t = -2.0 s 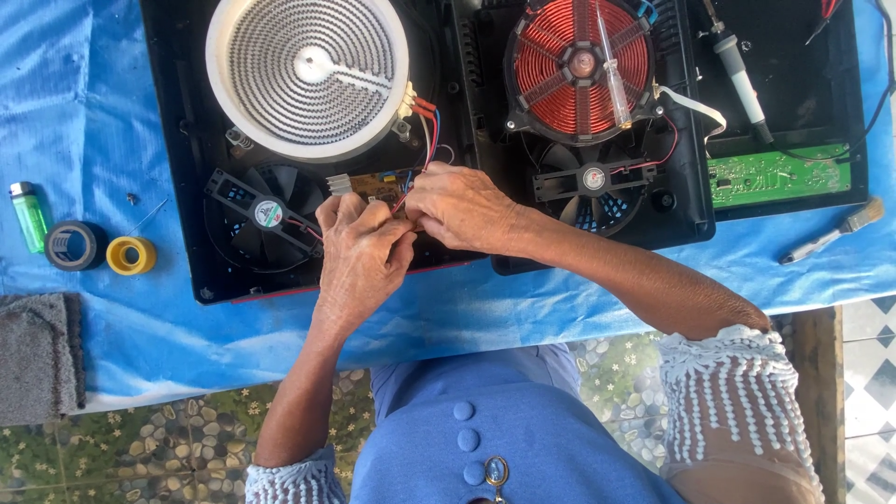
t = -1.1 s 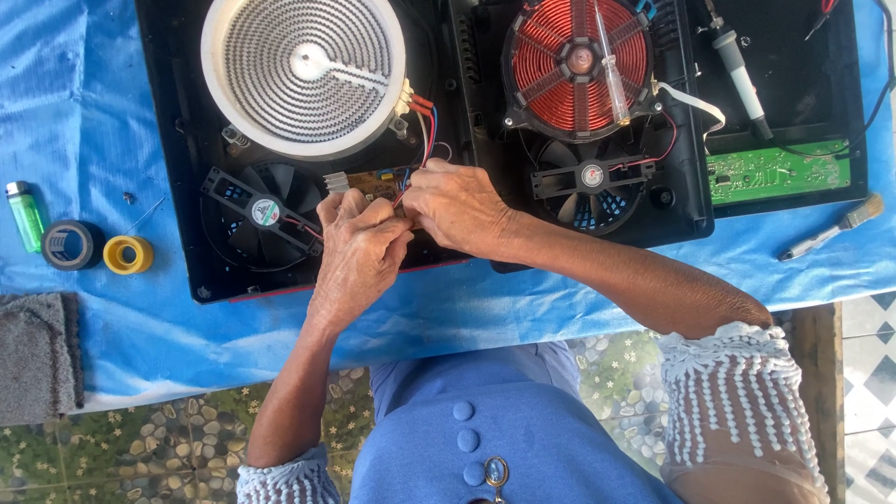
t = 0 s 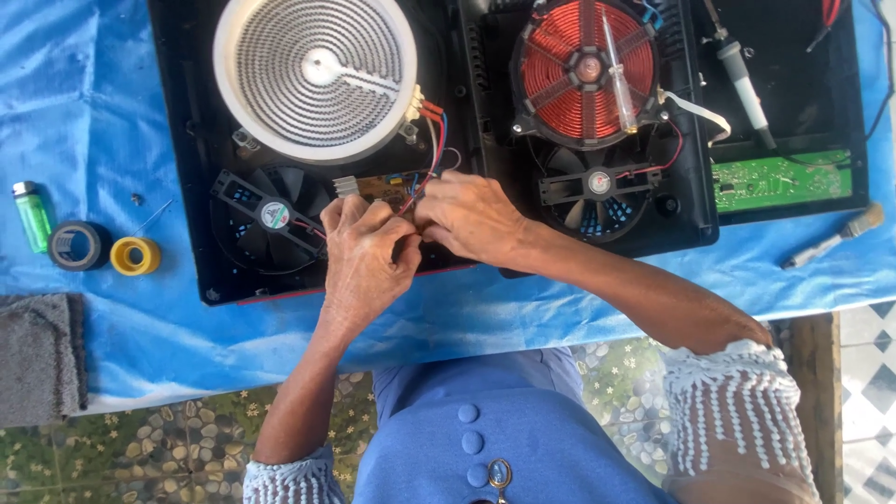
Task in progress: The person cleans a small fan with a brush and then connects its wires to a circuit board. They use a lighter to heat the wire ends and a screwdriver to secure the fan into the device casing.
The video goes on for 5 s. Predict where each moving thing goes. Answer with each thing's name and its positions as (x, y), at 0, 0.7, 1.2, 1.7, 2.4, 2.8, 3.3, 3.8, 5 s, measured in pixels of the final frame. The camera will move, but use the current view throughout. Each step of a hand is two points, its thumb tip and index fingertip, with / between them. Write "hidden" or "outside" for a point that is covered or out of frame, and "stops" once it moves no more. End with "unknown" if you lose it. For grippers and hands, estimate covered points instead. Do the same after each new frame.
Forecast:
red and black fan wire with connector: (417, 230) (403, 238) (380, 238) (378, 240) (367, 242) (367, 242) (355, 242) (372, 244) (372, 244)
small dark screw: (137, 200) (137, 200) (137, 200) (137, 200) (137, 200) (131, 192) (121, 179) (108, 163) (151, 181)
left hand: (413, 241)/(407, 237) (375, 225)/(369, 191) (315, 229)/(269, 197) (312, 234)/(272, 196) (104, 227)/(111, 209) (135, 197)/(128, 190) (125, 195)/(122, 186) (102, 160)/(95, 162) (147, 185)/(147, 168)
right hand: (422, 233)/(434, 227) (421, 215)/(429, 224) (421, 223)/(432, 224) (416, 222)/(429, 225) (455, 223)/(455, 218) (418, 231)/(417, 229) (343, 211)/(350, 213) (186, 163)/(167, 151) (148, 173)/(179, 175)

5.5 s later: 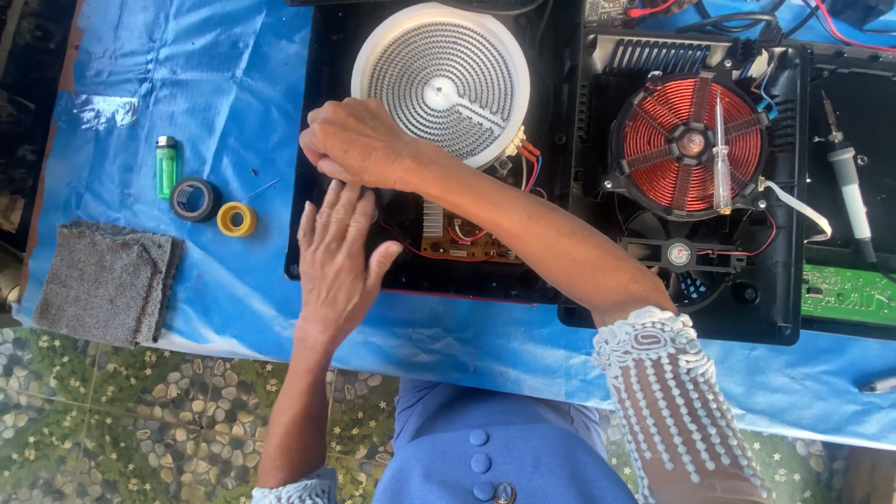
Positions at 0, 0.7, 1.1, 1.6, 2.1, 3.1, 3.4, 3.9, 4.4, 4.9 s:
left hand: (397, 239)/(368, 193) (415, 248)/(381, 200) (408, 242)/(379, 198) stops

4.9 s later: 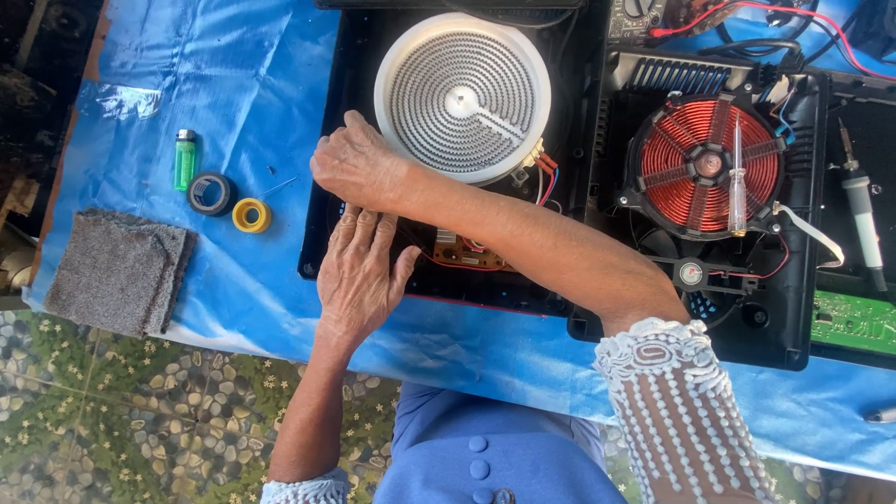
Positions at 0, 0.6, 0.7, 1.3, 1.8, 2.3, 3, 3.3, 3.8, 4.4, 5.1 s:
small dark screw: (273, 171) (273, 171) (273, 171) (273, 171) (273, 171) (273, 171) (254, 162) (245, 158) (301, 194) (399, 258) hidden
left hand: (417, 246)/(396, 199) (416, 245)/(396, 195) (416, 245)/(395, 197) (418, 246)/(394, 199) (416, 244)/(393, 202) (311, 203)/(301, 186) (269, 165)/(252, 166) (254, 156)/(260, 148) (353, 214)/(358, 207) (403, 258)/(408, 247) (471, 321)/(455, 289)
right hand: (333, 163)/(336, 170) (334, 182)/(336, 169) (334, 185)/(340, 171) (335, 183)/(329, 161) (333, 175)/(336, 161) (334, 175)/(337, 167) (330, 178)/(333, 156) (323, 179)/(326, 152) (353, 217)/(345, 211) (409, 259)/(411, 262) (413, 253)/(413, 257)

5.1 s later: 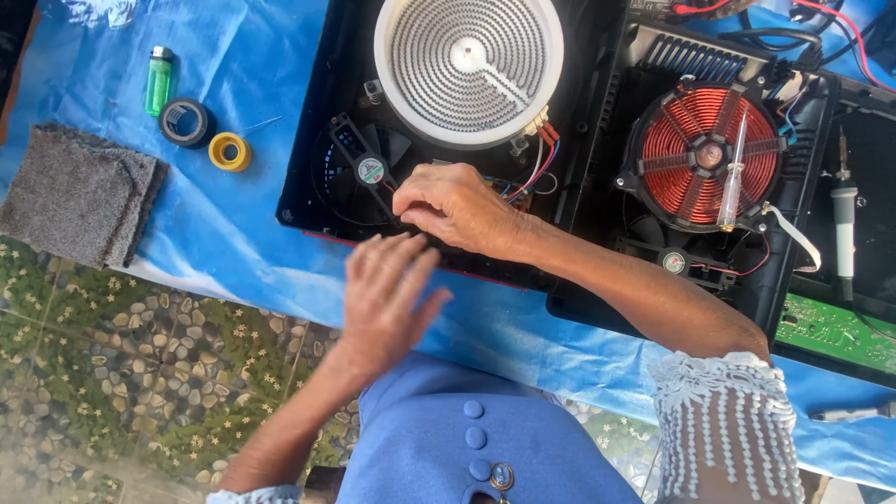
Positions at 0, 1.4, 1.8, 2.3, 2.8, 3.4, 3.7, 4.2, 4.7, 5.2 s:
left hand: (450, 287)/(437, 252) (456, 284)/(450, 250) (391, 232)/(400, 225) (405, 241)/(406, 239) (401, 237)/(409, 231) (386, 217)/(404, 195) (381, 218)/(389, 201) (404, 292)/(417, 279) (406, 293)/(419, 284) (407, 294)/(419, 287)
right hand: (398, 210)/(397, 214) (403, 208)/(401, 206) (387, 235)/(382, 234) (399, 245)/(390, 244) (401, 233)/(393, 235) (414, 232)/(424, 224) (412, 212)/(419, 211) (398, 213)/(402, 214) stops

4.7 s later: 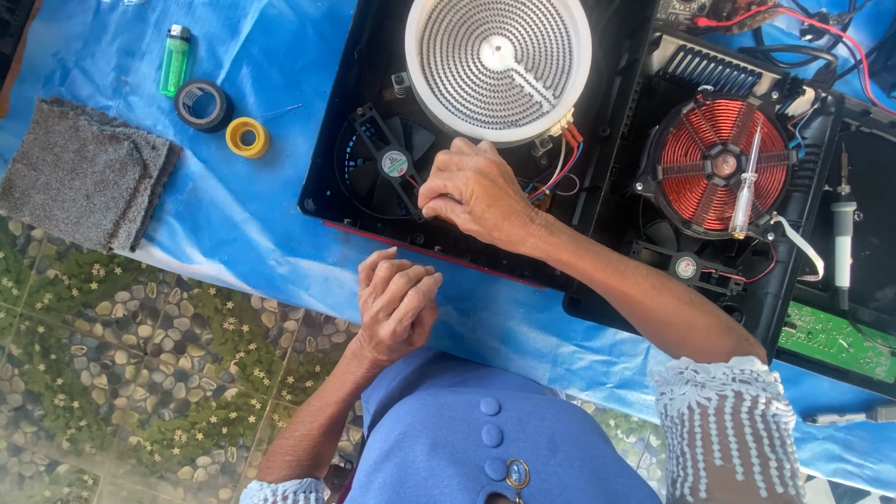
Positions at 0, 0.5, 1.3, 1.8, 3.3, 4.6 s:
left hand: (430, 287)/(442, 278) (428, 288)/(440, 282) (429, 286)/(440, 280) (431, 284)/(440, 280) (413, 182)/(425, 167) (417, 221)/(425, 218)
right hand: (416, 207)/(425, 208) (419, 208)/(430, 208) (419, 211)/(429, 209) (409, 208)/(425, 204) (418, 199)/(430, 202) (422, 225)/(425, 215)

